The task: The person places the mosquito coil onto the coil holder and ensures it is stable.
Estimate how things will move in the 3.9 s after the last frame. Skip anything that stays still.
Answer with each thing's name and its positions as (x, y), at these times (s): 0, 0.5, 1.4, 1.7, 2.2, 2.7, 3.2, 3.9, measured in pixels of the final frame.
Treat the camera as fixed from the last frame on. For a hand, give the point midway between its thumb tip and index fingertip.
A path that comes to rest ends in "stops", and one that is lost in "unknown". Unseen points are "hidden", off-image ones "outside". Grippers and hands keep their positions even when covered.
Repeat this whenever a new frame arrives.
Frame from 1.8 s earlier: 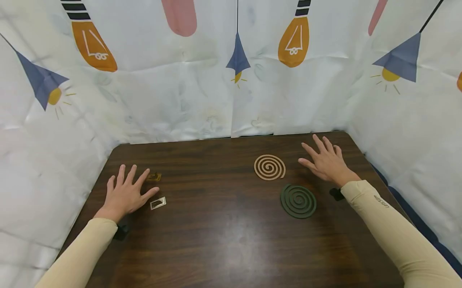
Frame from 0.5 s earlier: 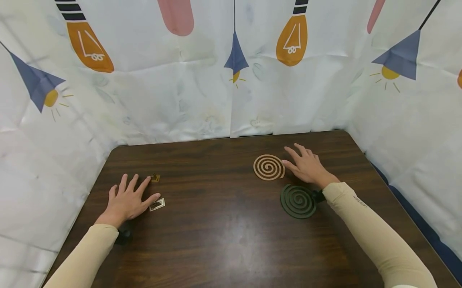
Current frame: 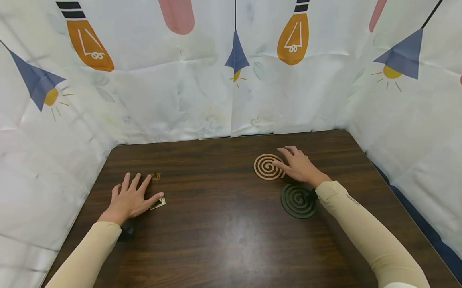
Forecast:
right hand: (270, 156) (265, 159) (264, 164) (264, 162) (264, 162) (263, 162) (262, 159) (262, 158)

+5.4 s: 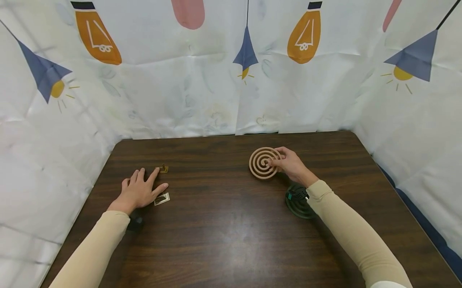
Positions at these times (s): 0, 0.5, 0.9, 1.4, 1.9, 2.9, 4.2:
tan spiral mosquito coil: (265, 163) (265, 162) (263, 162) (263, 161) (259, 160) (247, 158) (231, 159)
right hand: (264, 156) (265, 155) (261, 155) (257, 156) (254, 156) (241, 154) (224, 155)

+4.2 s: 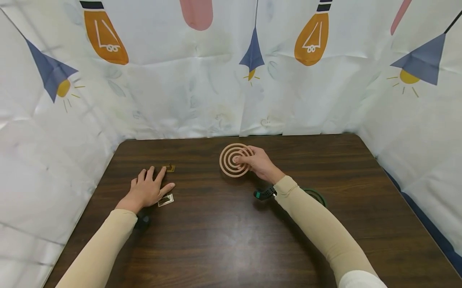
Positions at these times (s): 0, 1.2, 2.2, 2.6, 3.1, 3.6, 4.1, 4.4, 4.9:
tan spiral mosquito coil: (236, 160) (227, 159) (221, 160) (218, 160) (215, 161) (210, 162) (205, 163) (203, 164) (198, 164)
right hand: (229, 156) (219, 155) (214, 156) (211, 156) (207, 157) (202, 159) (197, 159) (195, 160) (189, 160)

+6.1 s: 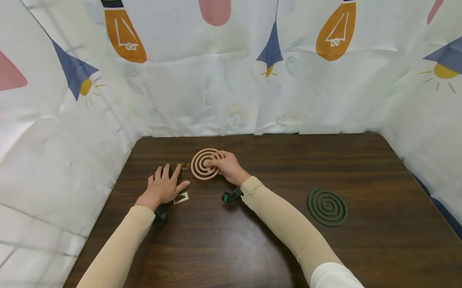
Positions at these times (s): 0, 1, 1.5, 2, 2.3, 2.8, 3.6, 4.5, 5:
tan spiral mosquito coil: (207, 164) (201, 163) (198, 163) (194, 163) (192, 162) (191, 161) (186, 161) stops
right hand: (199, 160) (193, 160) (189, 159) (188, 158) (186, 157) (183, 157) (179, 157) stops

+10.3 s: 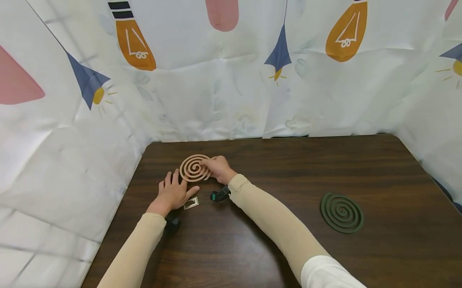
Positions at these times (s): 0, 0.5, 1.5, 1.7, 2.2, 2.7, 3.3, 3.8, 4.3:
left hand: (184, 181) (184, 182) (184, 182) (184, 182) (183, 182) (183, 182) (181, 186) (176, 194) (179, 202)
right hand: (192, 165) (200, 162) (209, 161) (216, 159) (230, 155) (247, 153) (266, 154) (278, 155) (292, 162)

